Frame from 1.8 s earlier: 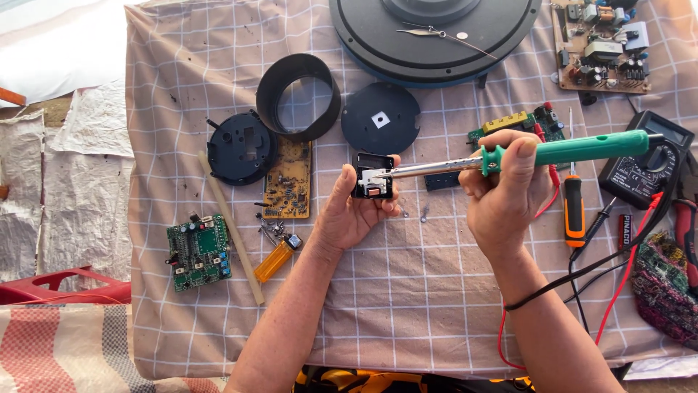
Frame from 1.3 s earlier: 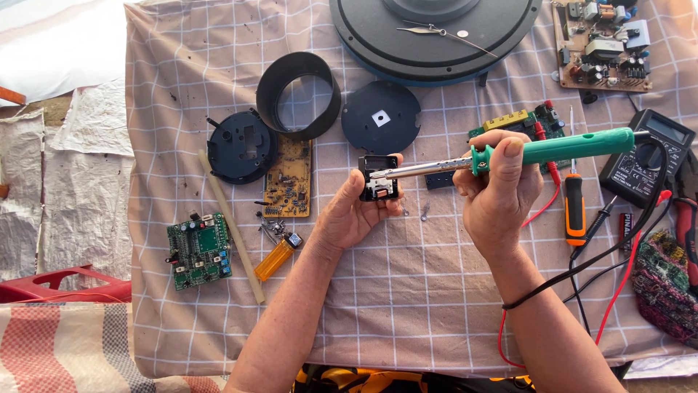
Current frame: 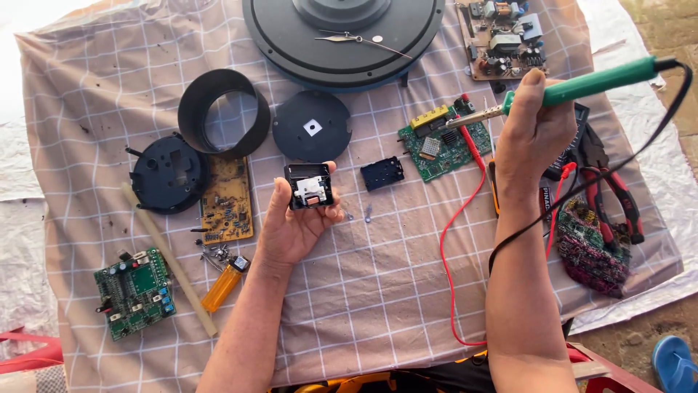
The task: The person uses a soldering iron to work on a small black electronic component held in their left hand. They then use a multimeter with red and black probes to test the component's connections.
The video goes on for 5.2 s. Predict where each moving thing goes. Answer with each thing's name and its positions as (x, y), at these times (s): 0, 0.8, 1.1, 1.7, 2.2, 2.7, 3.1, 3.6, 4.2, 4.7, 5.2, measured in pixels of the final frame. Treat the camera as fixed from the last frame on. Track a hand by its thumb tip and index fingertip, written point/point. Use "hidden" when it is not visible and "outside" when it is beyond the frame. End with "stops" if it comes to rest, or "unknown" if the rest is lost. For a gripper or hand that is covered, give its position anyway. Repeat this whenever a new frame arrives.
green soldering iron: (540, 97) (526, 95) (525, 93) (524, 95) (525, 96) (522, 113) (448, 138) (439, 142) (434, 142) stops
right hand: (538, 75)/(525, 106) (520, 75)/(509, 98) (520, 75)/(513, 91) (518, 76)/(511, 100) (517, 76)/(511, 98) (534, 94)/(502, 111) (453, 120)/(423, 134) (439, 123)/(414, 138) (434, 126)/(410, 140) stops

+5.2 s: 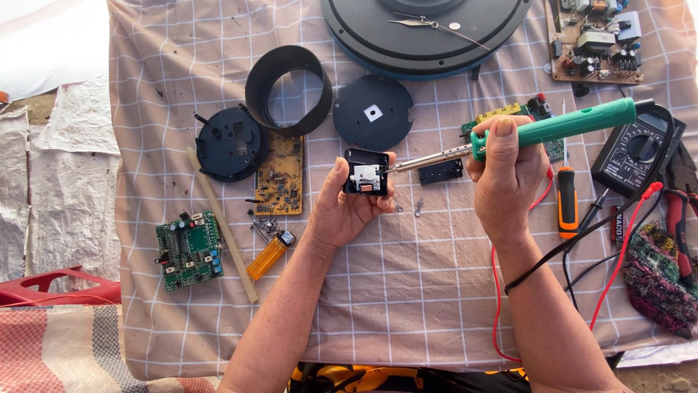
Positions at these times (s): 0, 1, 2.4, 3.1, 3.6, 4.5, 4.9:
right hand: (510, 121)/(478, 134) (510, 112)/(478, 128) (509, 111)/(480, 125) (510, 113)/(481, 125) (508, 111)/(480, 126) stops

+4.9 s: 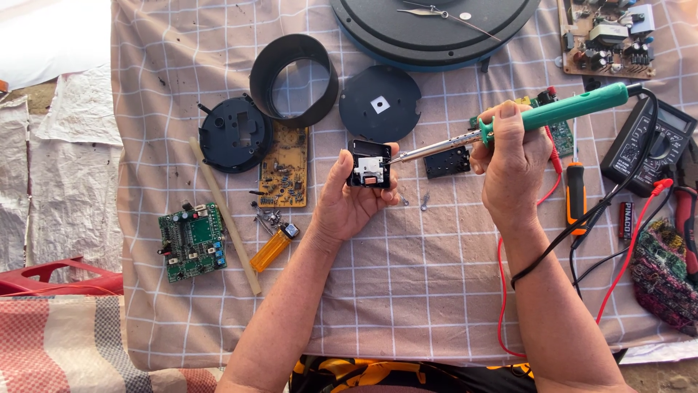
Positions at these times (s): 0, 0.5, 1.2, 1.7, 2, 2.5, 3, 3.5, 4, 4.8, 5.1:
green soldering iron: (511, 124) (507, 124) (498, 136) (514, 136) (504, 140) (506, 146) (495, 149) (507, 148) (518, 140) stops
right hand: (510, 103)/(485, 117) (505, 104)/(480, 118) (492, 117)/(471, 130) (515, 115)/(486, 125) (500, 121)/(478, 133) (497, 126)/(473, 137) (487, 131)/(463, 142) (497, 128)/(474, 139) (513, 125)/(490, 140) stops

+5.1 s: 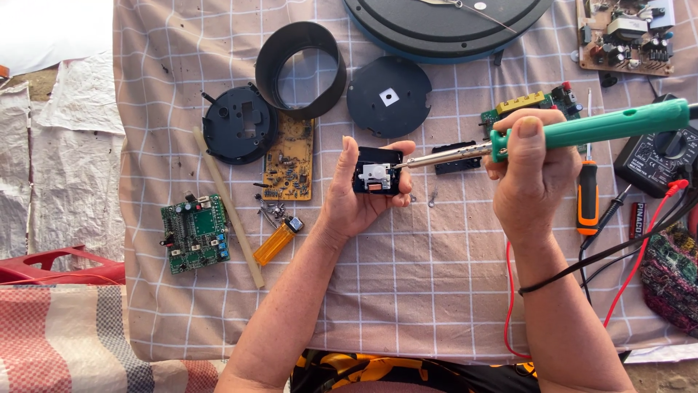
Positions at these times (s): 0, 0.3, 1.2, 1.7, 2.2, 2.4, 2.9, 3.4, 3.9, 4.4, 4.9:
green soldering iron: (536, 139) (527, 138) (525, 136) (524, 135) (529, 132) (528, 131) (526, 132) (525, 131) (523, 127) stops
right hand: (532, 120)/(502, 136) (521, 121)/(496, 135) (519, 119)/(496, 136) (521, 117)/(496, 134) (527, 113)/(501, 130) (526, 115)/(500, 130) (524, 113)/(497, 132) (521, 112)/(496, 130) (518, 109)/(494, 127) stops

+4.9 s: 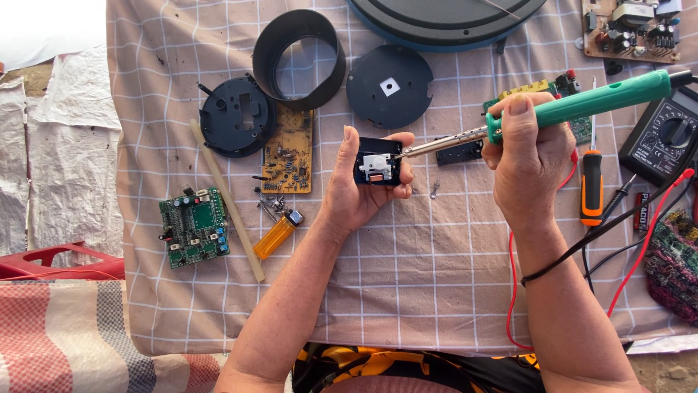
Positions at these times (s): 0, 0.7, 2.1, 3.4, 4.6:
green soldering iron: (528, 117) (524, 116) (524, 115) (518, 113) (601, 136)
right hand: (523, 98)/(499, 119) (520, 96)/(497, 116) (517, 93)/(494, 109) (513, 88)/(489, 107) (586, 118)/(562, 113)

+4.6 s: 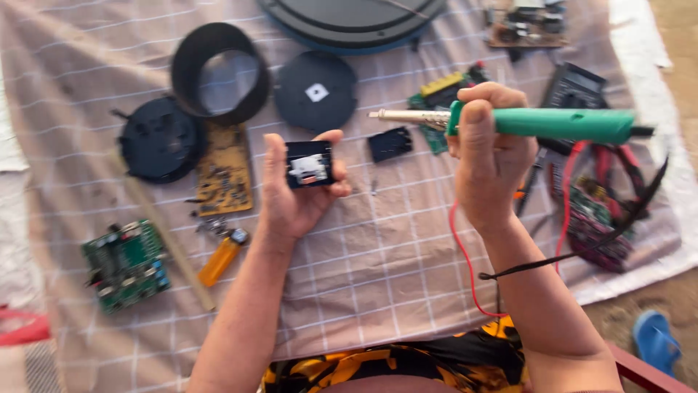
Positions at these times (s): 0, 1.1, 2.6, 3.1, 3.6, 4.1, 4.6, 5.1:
small black clock mechanism: (309, 164) (307, 165) (311, 167) (314, 167) (314, 171) (308, 169) (309, 163) (317, 195)
green soldering iron: (495, 120) (543, 155) stops
orange and black screwdriver: (533, 172) (533, 172) (501, 186) (516, 172) (514, 179) stops
red multimeter probe: (483, 112) (483, 112) (483, 112) (483, 112) (478, 117) (493, 202) (480, 277) (457, 269)
left hand: (271, 139)/(338, 135) (266, 141)/(336, 133) (270, 142)/(337, 135) (272, 141)/(338, 134) (272, 145)/(336, 138) (261, 146)/(331, 137) (274, 142)/(326, 133) (298, 166)/(315, 169)
right hand: (480, 105)/(464, 103) (552, 148)/(529, 136) (478, 228)/(484, 208) (493, 191)/(502, 176) (483, 146)/(492, 140) (498, 242)/(490, 231) (485, 305)/(475, 299) (469, 300)/(459, 292)

